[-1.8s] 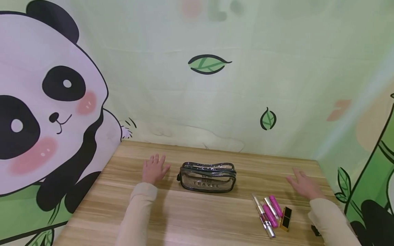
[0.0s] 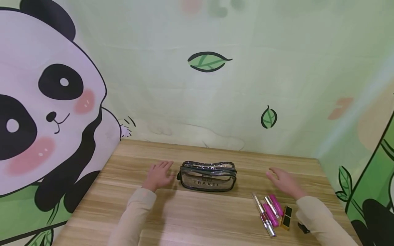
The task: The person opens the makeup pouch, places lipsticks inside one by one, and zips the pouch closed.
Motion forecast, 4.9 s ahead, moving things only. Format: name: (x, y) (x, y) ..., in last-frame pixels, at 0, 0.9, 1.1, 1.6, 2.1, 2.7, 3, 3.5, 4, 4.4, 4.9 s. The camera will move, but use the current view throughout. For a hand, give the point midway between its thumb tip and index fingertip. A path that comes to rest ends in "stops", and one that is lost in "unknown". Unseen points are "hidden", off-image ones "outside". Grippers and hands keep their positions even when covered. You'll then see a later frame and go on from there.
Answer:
left hand: (173, 165) (178, 166) (178, 167) (179, 167) (180, 167) (179, 168) (179, 168) (180, 168) (183, 168) (185, 167) (188, 167)
right hand: (260, 166) (243, 166) (241, 166) (237, 168) (232, 168) (228, 167) (227, 166) (227, 166) (229, 167) (230, 167) (233, 167)

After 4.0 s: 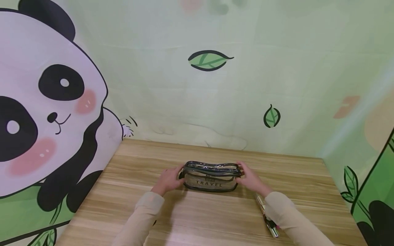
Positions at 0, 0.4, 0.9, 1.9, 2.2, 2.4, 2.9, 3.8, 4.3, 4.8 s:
clear travel makeup pouch with black trim: (211, 176) (213, 177) (216, 176) (220, 176) (220, 176) (220, 175) (221, 176) stops
left hand: (184, 168) (187, 167) (190, 167) (195, 167) (195, 167) (196, 167) (198, 166) (200, 167) (202, 168) (204, 169)
right hand: (231, 167) (232, 167) (235, 168) (239, 167) (240, 168) (242, 167) (242, 164) (228, 162) (217, 165) (211, 168)

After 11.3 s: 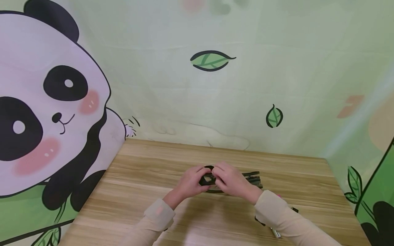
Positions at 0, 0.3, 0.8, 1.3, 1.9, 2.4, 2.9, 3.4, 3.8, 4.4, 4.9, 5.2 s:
clear travel makeup pouch with black trim: (229, 180) (228, 180) (227, 180) (226, 180) (225, 180) (224, 181) (223, 181) (222, 181) stops
left hand: (207, 174) (206, 174) (205, 175) (205, 173) (204, 174) (203, 175) (202, 175) (200, 175) (200, 176) (198, 176) stops
right hand: (213, 173) (214, 171) (216, 171) (216, 169) (214, 171) (216, 171) (218, 172) (220, 172) (221, 172) (225, 173) stops

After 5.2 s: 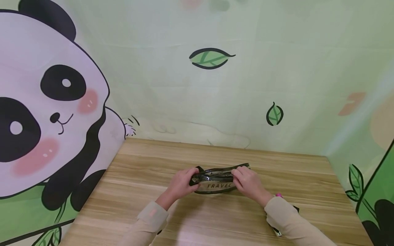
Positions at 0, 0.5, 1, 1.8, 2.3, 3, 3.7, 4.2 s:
right hand: (229, 170) (231, 170) (233, 169) (241, 170) (246, 172) stops

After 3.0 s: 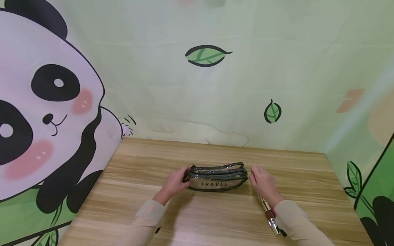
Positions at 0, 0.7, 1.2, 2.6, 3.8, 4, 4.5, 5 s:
left hand: (189, 172) (189, 173) (188, 174) (187, 173) (186, 167) (189, 166) (194, 164) (195, 165)
right hand: (246, 170) (247, 171) (246, 172) (240, 176) (242, 178) (244, 179) (246, 180) (247, 181)

